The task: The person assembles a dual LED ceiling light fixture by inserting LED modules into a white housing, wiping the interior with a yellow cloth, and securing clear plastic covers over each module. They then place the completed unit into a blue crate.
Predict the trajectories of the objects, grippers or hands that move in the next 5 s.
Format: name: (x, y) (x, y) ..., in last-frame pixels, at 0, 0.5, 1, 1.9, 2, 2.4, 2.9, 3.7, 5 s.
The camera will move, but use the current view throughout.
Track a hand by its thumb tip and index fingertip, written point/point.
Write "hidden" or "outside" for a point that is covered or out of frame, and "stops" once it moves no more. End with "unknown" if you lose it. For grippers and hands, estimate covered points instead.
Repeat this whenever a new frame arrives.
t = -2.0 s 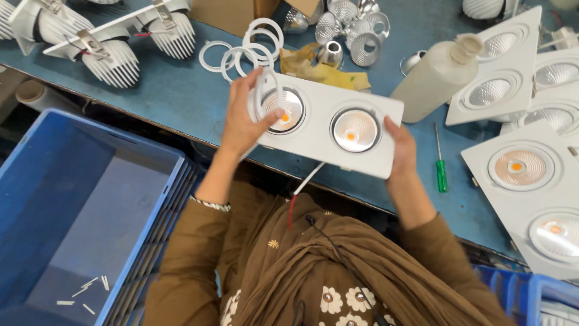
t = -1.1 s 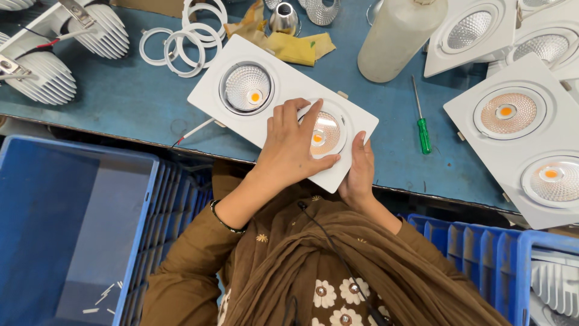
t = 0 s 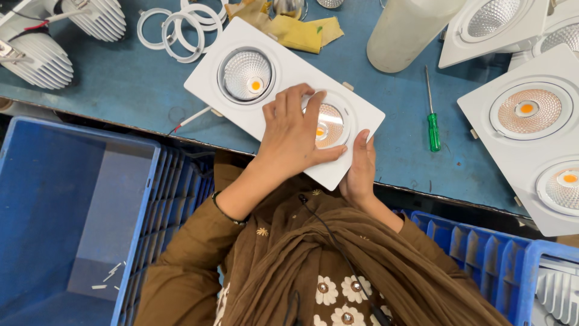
white dual LED light fixture: (284, 102) (287, 102) (289, 91) (282, 96) (288, 95) (287, 93) (282, 102) (346, 107) (327, 101)
white ring with clear cover: (326, 124) (332, 119) (338, 113) (320, 119) (318, 120) (318, 120) (309, 127) (368, 131) (353, 132)
white ring with clear cover: (183, 37) (183, 37) (183, 37) (183, 37) (183, 37) (183, 37) (183, 37) (141, 29) (294, 65)
left hand: (341, 152)/(320, 93) (378, 123)/(347, 57) (363, 125)/(345, 67) (289, 79)/(285, 44) (290, 79)/(285, 43) (289, 78)/(284, 40) (261, 79)/(249, 36) (139, 50)/(139, 48) (295, 100)/(286, 21)
right hand: (368, 133)/(352, 116) (389, 137)/(354, 109) (384, 125)/(354, 107) (270, 130)/(289, 29) (289, 129)/(312, 18) (430, 58)/outside (340, 131)/(340, 113) (403, 132)/(402, 107) (387, 134)/(392, 114)

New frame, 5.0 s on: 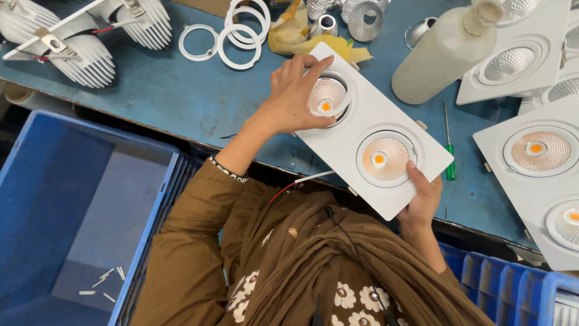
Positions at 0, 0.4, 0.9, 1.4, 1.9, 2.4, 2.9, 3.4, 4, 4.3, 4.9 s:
white dual LED light fixture: (358, 129) (363, 128) (361, 128) (361, 127) (363, 123) (365, 125) (365, 125) (360, 125) (361, 122) (368, 125) (371, 125)
white ring with clear cover: (386, 158) (393, 156) (393, 154) (393, 153) (392, 151) (396, 151) (396, 150) (392, 150) (394, 151) (400, 146) (395, 158)
left hand: (330, 126)/(332, 58) (334, 133)/(329, 67) (334, 132)/(331, 65) (345, 98)/(332, 46) (377, 79)/(343, 41) (387, 73)/(356, 29) (387, 61)/(358, 18) (334, 58)/(315, 28) (308, 62)/(313, 61) (309, 64)/(312, 69) (309, 65)/(311, 67)
right hand: (411, 164)/(415, 146) (414, 163)/(415, 145) (414, 162)/(415, 144) (415, 159)/(412, 143) (417, 157)/(415, 141) (417, 156)/(414, 140) (418, 156)/(413, 139) (438, 157)/(443, 139) (289, 102)/(297, 29) (307, 64)/outside (293, 96)/(306, 27)

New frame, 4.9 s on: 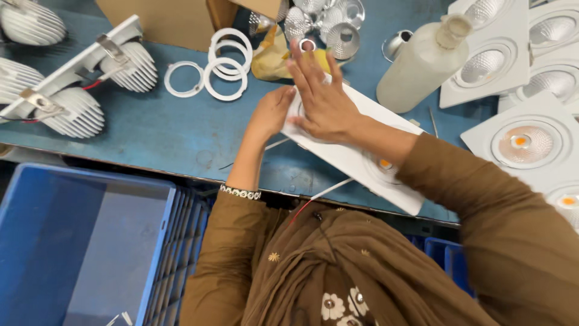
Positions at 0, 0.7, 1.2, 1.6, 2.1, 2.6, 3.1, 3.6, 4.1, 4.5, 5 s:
white dual LED light fixture: (360, 138) (355, 132) (351, 134) (349, 136) (352, 141) (350, 145) (350, 141) (355, 142) (342, 156) (334, 165) (332, 172)
white ring with clear cover: (387, 167) (388, 153) (386, 154) (382, 156) (384, 163) (382, 170) (384, 163) (385, 165) (370, 183) (362, 193) (362, 202)
white ring with clear cover: (320, 113) (319, 111) (317, 112) (316, 114) (319, 117) (318, 116) (317, 116) (317, 119) (304, 134) (298, 143) (297, 150)
left hand: (293, 87)/(296, 89) (288, 87)/(291, 94) (287, 87)/(290, 91) (319, 115)/(286, 88) (313, 114)/(287, 85) (284, 92)/(289, 88) (285, 88)/(285, 98) (283, 92)/(287, 98) (269, 112)/(279, 118) (290, 121)/(279, 122) (239, 126)/(242, 118)
right hand: (283, 120)/(287, 57) (355, 99)/(356, 83) (335, 104)/(345, 94) (328, 114)/(342, 80) (321, 118)/(327, 83) (272, 122)/(279, 54) (279, 74)/(286, 13) (354, 95)/(357, 70) (357, 136)/(353, 128) (348, 149)/(352, 150) (346, 161)/(347, 157)

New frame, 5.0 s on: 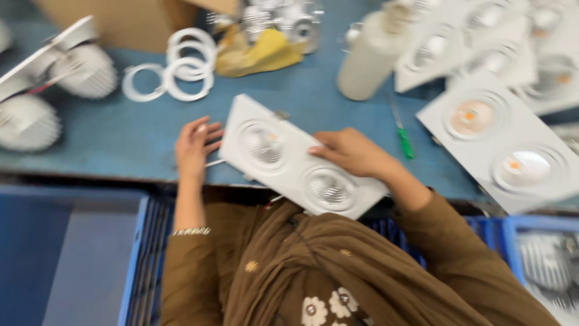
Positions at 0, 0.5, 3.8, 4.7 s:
white dual LED light fixture: (299, 163) (312, 141) (309, 128) (310, 147)
white ring with clear cover: (329, 188) (342, 163) (342, 151) (339, 172)
white ring with clear cover: (262, 145) (277, 119) (280, 107) (272, 125)
translucent plastic bottle: (373, 54) (373, 54) (373, 54) outside
left hand: (203, 127)/(206, 120) (221, 148)/(226, 147) (295, 159)/(296, 150) (291, 180)/(294, 170)
right hand: (311, 150)/(312, 147) (330, 117)/(329, 111) unknown

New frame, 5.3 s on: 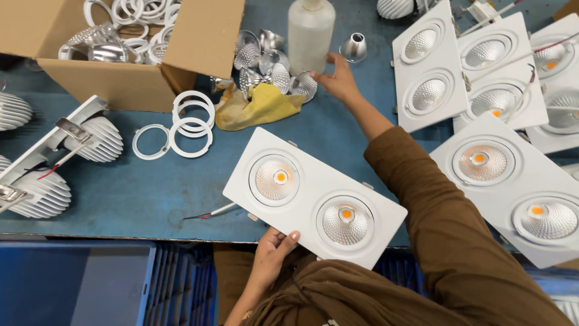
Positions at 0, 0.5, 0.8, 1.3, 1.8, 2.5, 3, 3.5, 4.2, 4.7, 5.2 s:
white dual LED light fixture: (313, 199) (311, 197) (312, 201) (313, 197) (306, 200) (306, 201) (328, 170) (328, 173) (340, 160) (369, 116) (365, 99)
white ring with clear cover: (345, 223) (346, 221) (345, 227) (339, 226) (326, 237) (331, 241) (354, 159) (302, 170) (309, 148) (346, 106) (343, 90)
white ring with clear cover: (275, 179) (276, 178) (274, 182) (272, 179) (261, 187) (264, 188) (302, 217) (347, 206) (358, 191) (372, 147) (367, 122)
translucent plastic bottle: (310, 36) (305, 50) stops
silver reflector cup: (354, 48) (354, 48) (352, 57) (275, 105) (248, 107) (236, 116) stops
left hand: (295, 233)/(299, 224) (296, 228)/(296, 217) (295, 231)/(296, 220) (294, 228)/(295, 214) (286, 233)/(289, 218) (291, 233)/(284, 216) (304, 179)/(307, 155) (335, 159)/(349, 157) (255, 179)/(254, 172) (258, 180)/(260, 175) (259, 180)/(261, 177)
right hand: (313, 76)/(328, 56) (354, 79)/(362, 55) (352, 70)/(359, 50) (286, 101)/(288, 97) (248, 106)/(253, 99) (298, 124)/(293, 111) (420, 174)/(411, 173) (429, 221)/(427, 187) (388, 187)/(402, 185) (406, 132)/(417, 137) (403, 107)/(404, 109)

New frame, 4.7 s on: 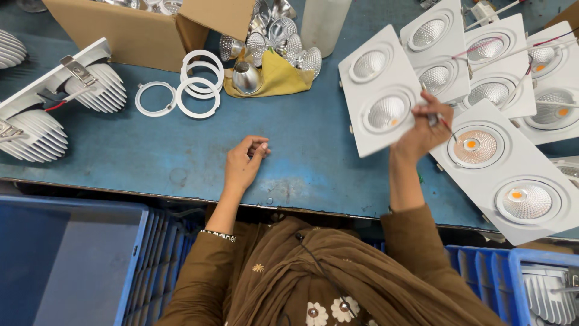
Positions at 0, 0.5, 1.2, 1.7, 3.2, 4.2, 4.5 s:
white dual LED light fixture: (382, 89) (379, 72) (373, 50) (360, 54) stops
white ring with clear cover: (370, 64) (367, 50) (369, 27) (359, 21) stops
white ring with clear cover: (387, 113) (384, 88) (377, 64) (355, 72) stops
right hand: (416, 107)/(427, 111) (415, 82)/(418, 83) (404, 53)/(405, 46) (394, 49)/(414, 39) (324, 188)/(319, 178) outside (396, 305)/(379, 307)

